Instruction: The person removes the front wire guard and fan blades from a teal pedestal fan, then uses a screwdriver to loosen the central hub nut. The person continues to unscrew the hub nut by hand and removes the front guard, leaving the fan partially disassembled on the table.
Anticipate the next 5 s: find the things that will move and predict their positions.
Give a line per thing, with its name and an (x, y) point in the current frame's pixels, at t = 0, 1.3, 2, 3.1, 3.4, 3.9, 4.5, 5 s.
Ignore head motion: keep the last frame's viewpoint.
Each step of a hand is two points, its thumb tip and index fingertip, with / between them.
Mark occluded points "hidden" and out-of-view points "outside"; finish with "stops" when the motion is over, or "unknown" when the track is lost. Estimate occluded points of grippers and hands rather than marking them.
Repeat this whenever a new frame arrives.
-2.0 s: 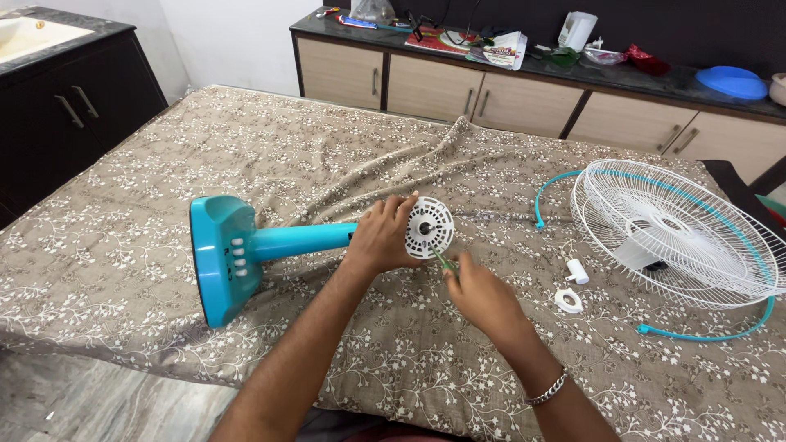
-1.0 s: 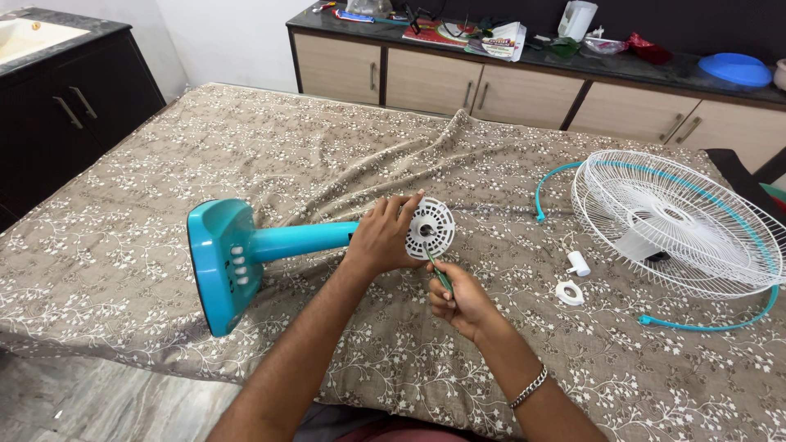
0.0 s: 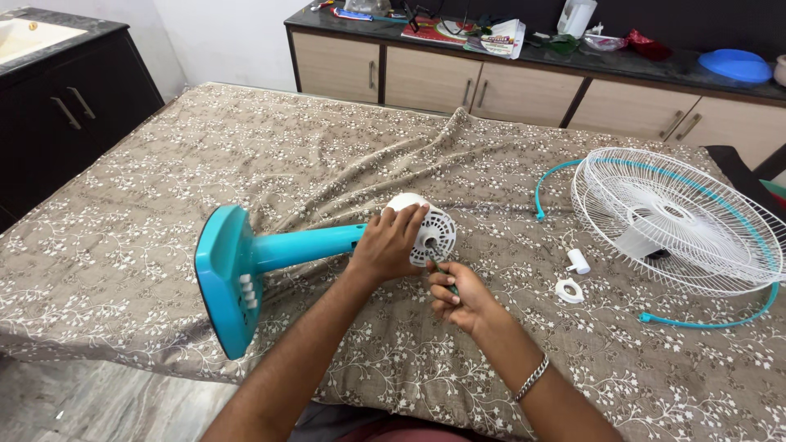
green-handled screwdriver: (446, 281) (441, 274) (434, 264) (436, 274) (437, 264) (436, 253) (447, 279) (440, 260)

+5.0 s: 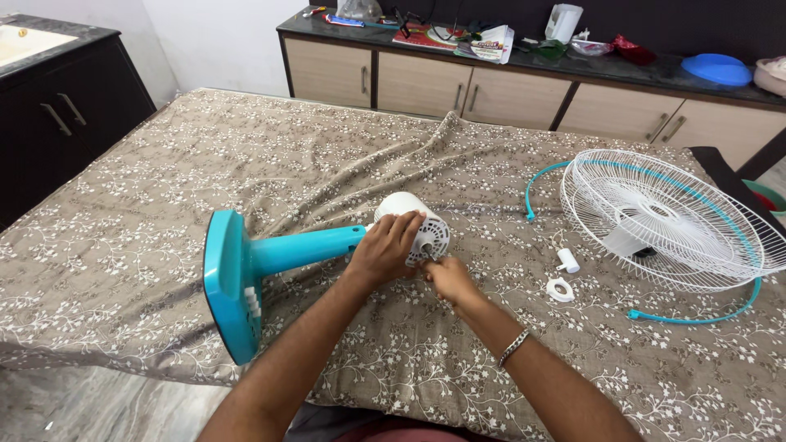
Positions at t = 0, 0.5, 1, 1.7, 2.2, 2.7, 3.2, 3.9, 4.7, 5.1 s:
green-handled screwdriver: (434, 262) (430, 261) (465, 255) (456, 254) (478, 238) (447, 230) (439, 233) (429, 245) (453, 232) (457, 219)
left hand: (413, 276)/(418, 214) (415, 266)/(416, 210) (418, 268)/(409, 194) (421, 264)/(402, 188) (419, 261)/(401, 190) (420, 258)/(400, 189) (417, 258)/(399, 190) (419, 257)/(403, 195) (418, 260)/(393, 186) (413, 268)/(401, 198)
right hand: (427, 267)/(423, 278) (424, 268)/(432, 276) (459, 254)/(449, 262) (448, 259)/(452, 240) (461, 237)/(458, 238) (432, 231)/(433, 230) (424, 237)/(431, 234) (415, 246)/(424, 238) (444, 238)/(441, 229) (445, 224)/(449, 213)

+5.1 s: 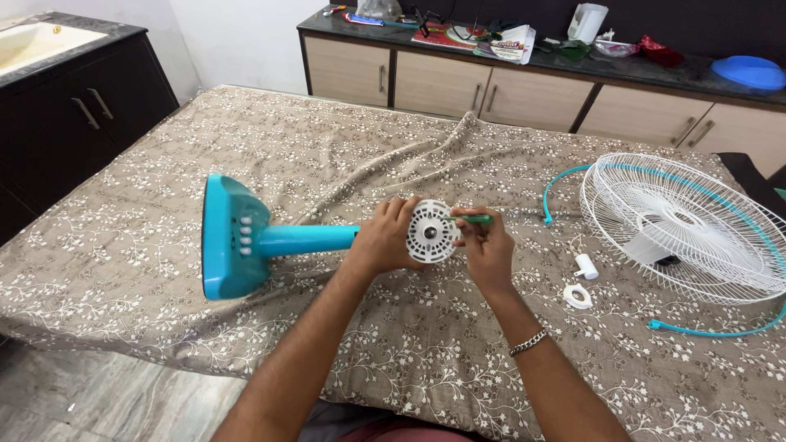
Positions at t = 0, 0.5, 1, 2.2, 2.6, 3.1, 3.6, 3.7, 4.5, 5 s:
green-handled screwdriver: (473, 219) (462, 225) (455, 219) (446, 183) (453, 179) (438, 208) (432, 212) (430, 215) (444, 212) (429, 215)
right hand: (461, 223)/(465, 212) (453, 229)/(458, 218) (444, 222)/(446, 212) (435, 192)/(444, 192) (443, 184)/(447, 184) (428, 223)/(438, 220) (432, 224)/(437, 213) (430, 223)/(437, 211) (439, 224)/(445, 210) (431, 223)/(438, 212)

